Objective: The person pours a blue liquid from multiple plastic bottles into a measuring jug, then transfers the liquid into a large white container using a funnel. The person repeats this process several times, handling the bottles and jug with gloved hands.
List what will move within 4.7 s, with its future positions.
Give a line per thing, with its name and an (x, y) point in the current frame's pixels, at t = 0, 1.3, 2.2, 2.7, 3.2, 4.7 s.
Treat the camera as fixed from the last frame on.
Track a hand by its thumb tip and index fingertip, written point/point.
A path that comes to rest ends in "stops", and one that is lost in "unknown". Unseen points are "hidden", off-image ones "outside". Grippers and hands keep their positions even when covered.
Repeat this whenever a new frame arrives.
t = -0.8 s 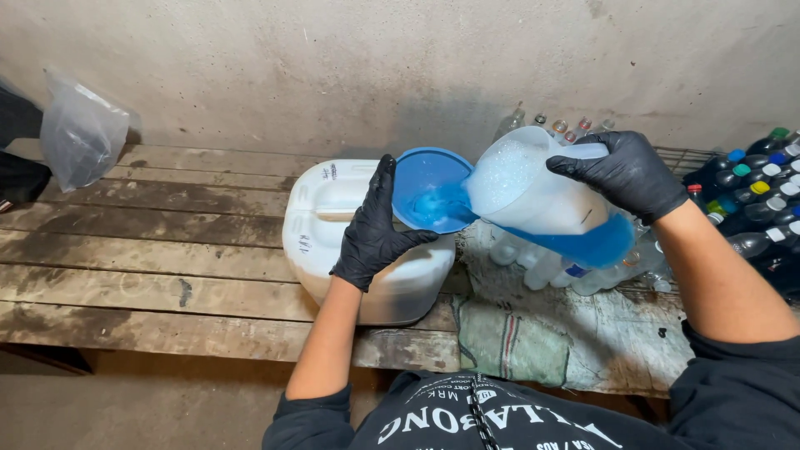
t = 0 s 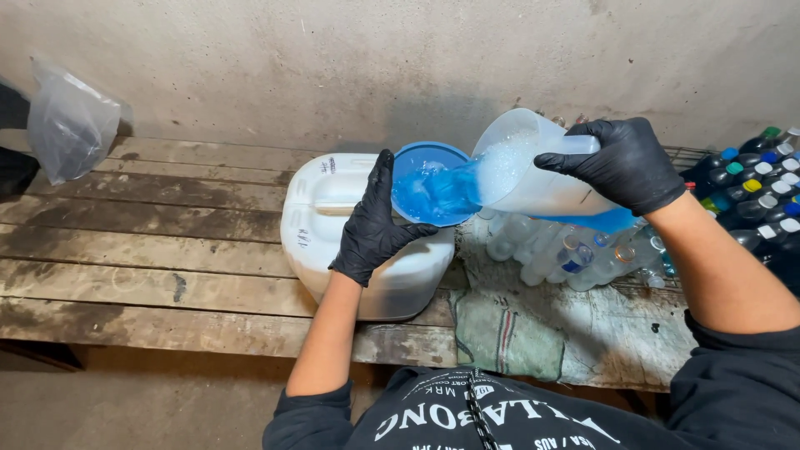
translucent plastic measuring jug: (550, 172) (544, 165) (550, 154) (549, 152) (554, 149) (566, 121)
left hand: (434, 229)/(384, 157) (434, 229)/(394, 197) (436, 231)/(385, 153) stops
right hand: (545, 163)/(564, 150) (537, 164)/(557, 145) (544, 165)/(576, 140) (534, 168)/(568, 142) (530, 164)/(565, 145) (500, 168)/(544, 163)

